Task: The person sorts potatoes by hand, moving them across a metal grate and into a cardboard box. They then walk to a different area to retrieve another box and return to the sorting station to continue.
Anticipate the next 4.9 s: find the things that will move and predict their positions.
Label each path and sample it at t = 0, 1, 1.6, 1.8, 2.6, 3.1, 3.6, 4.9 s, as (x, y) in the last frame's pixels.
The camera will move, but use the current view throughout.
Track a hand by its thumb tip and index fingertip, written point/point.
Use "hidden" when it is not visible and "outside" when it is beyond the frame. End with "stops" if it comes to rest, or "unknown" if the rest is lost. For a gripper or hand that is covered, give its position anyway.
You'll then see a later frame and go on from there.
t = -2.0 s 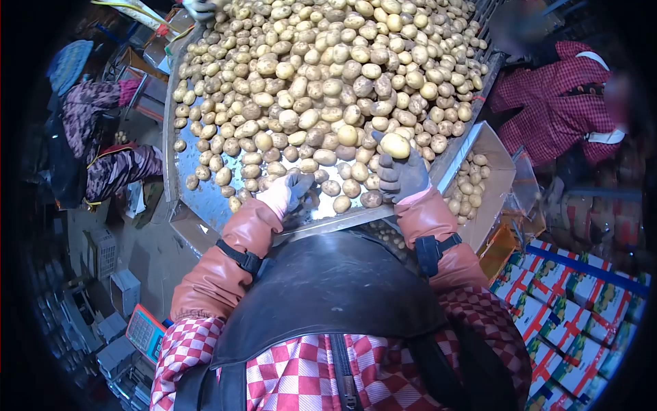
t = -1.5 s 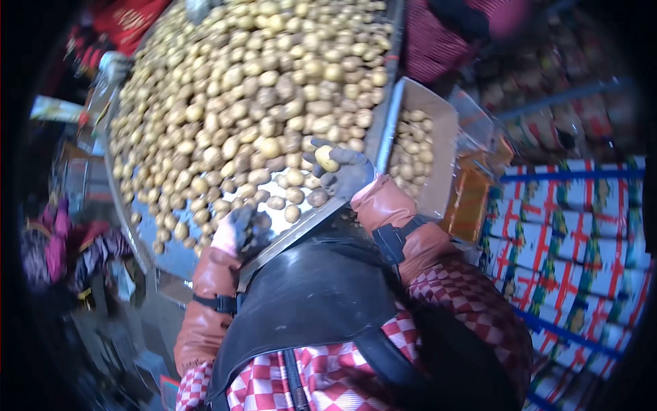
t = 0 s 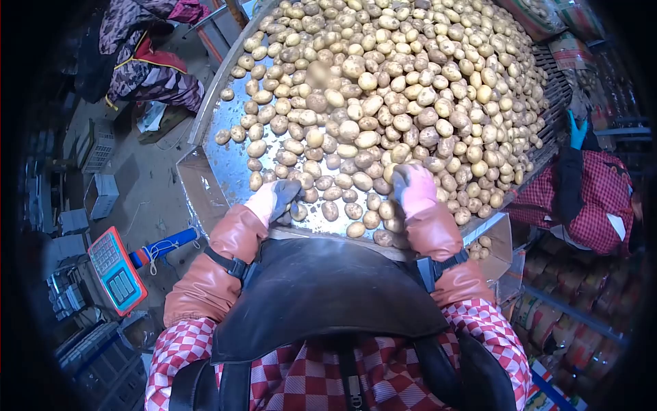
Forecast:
oblong yellow potato: hidden hidden (395, 171) (403, 188) (425, 215) (432, 235) (415, 223) hidden
oval tan potato: hidden hidden hidden hidden (371, 154) (416, 235) (395, 216) hidden
small round yellow potato: hidden hidden hidden hidden hidden (399, 236) (378, 223) (396, 245)
left hand: (303, 182)/(306, 198) (330, 179)/(326, 195) (333, 144)/(334, 134) (352, 122)/(349, 103) (385, 167)/(382, 161) (422, 236)/(434, 229) (390, 230)/(404, 203) (421, 234)/(409, 246)
right hand: (398, 175)/(400, 165) (408, 145)/(416, 135) (405, 174)/(398, 158) (400, 198)/(400, 177) (446, 227)/(440, 209) (424, 247)/(435, 225) (409, 232)/(413, 219) (445, 258)/(434, 245)

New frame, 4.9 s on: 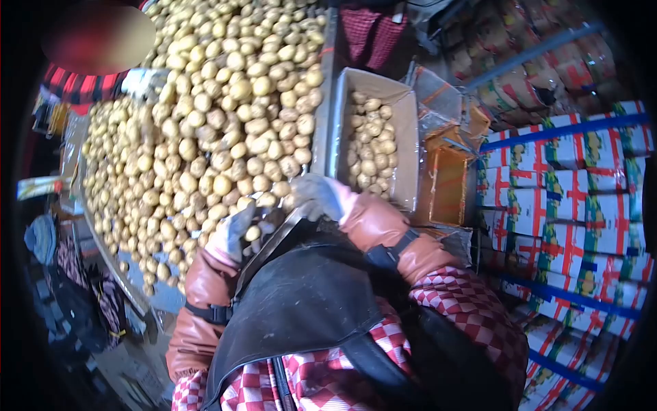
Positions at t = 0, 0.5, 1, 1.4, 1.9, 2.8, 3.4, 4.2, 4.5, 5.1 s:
small round yellow potato: (253, 233) (265, 212) (275, 193) (277, 192) hidden hidden hidden hidden hidden hidden
left hand: (253, 204)/(269, 216) (259, 193)/(269, 186) (187, 245)/(189, 239) (173, 267)/(158, 267) (168, 269)/(173, 261) (187, 304)/(179, 294) (185, 268)/(169, 253) (200, 281)/(193, 268) (192, 264)/(180, 248) (209, 270)/(198, 257)
right hand: (311, 181)/(297, 184) (353, 145)/(333, 146) (269, 166)/(256, 183) (301, 156)/(267, 171) (460, 234)/(448, 221) (197, 252)/(178, 233) (215, 291)/(203, 289) (222, 247)/(214, 240) (227, 241)/(221, 234) (207, 235)/(201, 231)

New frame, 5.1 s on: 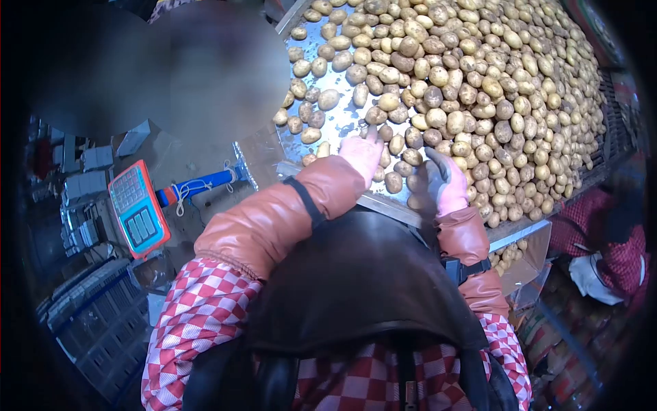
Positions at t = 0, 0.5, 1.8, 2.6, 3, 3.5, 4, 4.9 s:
left hand: (373, 159)/(380, 140) (371, 150)/(377, 140) (361, 121)/(372, 105) (333, 152)/(331, 140) (384, 81)/(376, 65) (334, 133)/(335, 111) (340, 136)/(344, 121) (354, 157)/(369, 142)
right hand: (433, 163)/(432, 152) (422, 160)/(431, 131) (404, 186)/(405, 168) (381, 146)/(380, 128) (410, 139)/(394, 126) (437, 140)/(407, 130) (438, 166)/(440, 156) (433, 168)/(435, 159)

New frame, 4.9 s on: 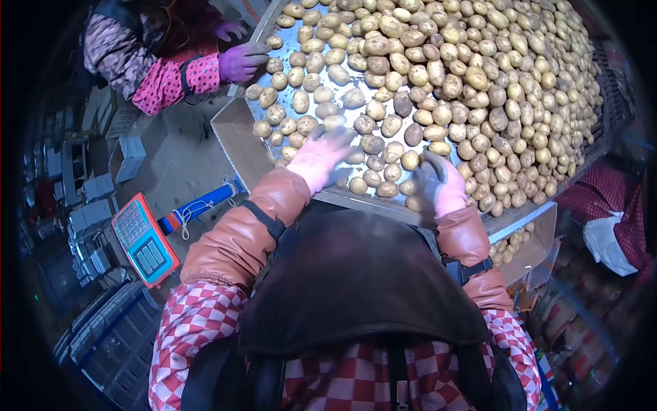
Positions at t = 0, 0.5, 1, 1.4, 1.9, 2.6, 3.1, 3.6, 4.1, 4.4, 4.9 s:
dirt-speckled potato: (391, 125) (360, 131) (333, 136) (339, 140) (399, 159) (451, 191) hidden hidden hidden hidden hidden
muddy oblong potato: hidden hidden hidden (397, 131) (434, 167) (452, 174) hidden hidden hidden hidden hidden
round tan potato: hidden hidden hidden hidden hidden hidden hidden (464, 167) (459, 169) (516, 238) hidden
left hand: (347, 165)/(360, 149) (371, 150)/(381, 143) (327, 123)/(344, 116) (354, 150)/(359, 124) (393, 129)/(395, 124) (283, 185)/(292, 181) (392, 159)/(401, 128) (363, 170)/(376, 149) (392, 147)/(391, 130) (446, 161)/(454, 151) (452, 192)/(454, 172)
right hand: (428, 167)/(430, 156) (395, 139)/(396, 132) (395, 103)/(398, 92) (395, 139)/(399, 121) (459, 159)/(432, 146) (475, 171)/(454, 153) (509, 263)/(506, 245) (466, 188)/(471, 168) (455, 179)/(469, 164) (502, 234)/(525, 237) (475, 218)/(468, 201)

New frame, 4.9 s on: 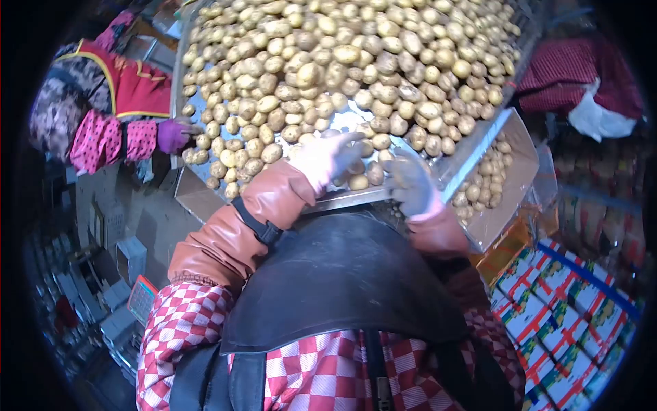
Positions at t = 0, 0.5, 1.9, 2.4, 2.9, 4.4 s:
left hand: (363, 154)/(362, 135) (255, 178)/(249, 159) (283, 176)/(295, 152) (285, 143)/(273, 117) (321, 161)/(332, 134) (257, 133)/(246, 117)
right hand: (409, 166)/(397, 155) (420, 136)/(404, 131) (317, 144)/(311, 138) (316, 99)/(310, 78) (393, 104)/(375, 94) (343, 134)/(346, 116)

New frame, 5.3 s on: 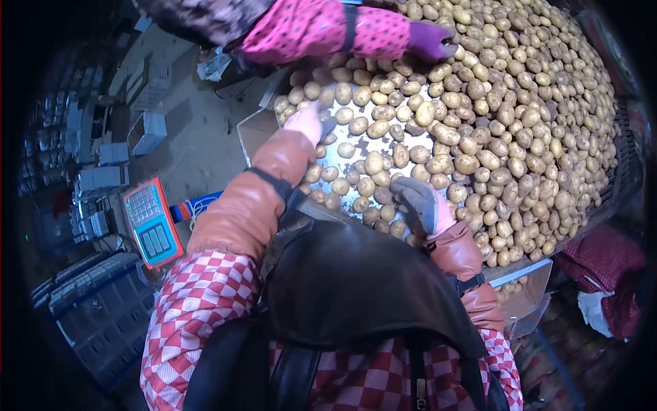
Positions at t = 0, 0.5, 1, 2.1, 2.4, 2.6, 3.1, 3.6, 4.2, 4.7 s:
light brown potato: hidden hidden hidden hidden (433, 183) (444, 241) (535, 339) hidden hidden hidden
oval yellow potato: hidden hidden hidden hidden hidden hidden hidden (470, 291) (480, 315) (500, 287)
left hand: (336, 120)/(334, 110) (379, 144)/(388, 124) (344, 160)/(347, 147) (422, 154)/(423, 147) (436, 196)/(435, 172) (449, 162)/(463, 141) (442, 168)/(431, 140) (444, 225)/(452, 205) (403, 180)/(413, 164) (405, 188)/(413, 169)
right hand: (408, 193)/(401, 179) (447, 199)/(440, 184) (463, 221)/(459, 209) (484, 272)/(491, 265) (470, 244)/(464, 227) (457, 231)/(449, 219) (537, 340)/(539, 331) (488, 283)/(484, 273) (493, 321)/(501, 311) (493, 291)/(504, 310)

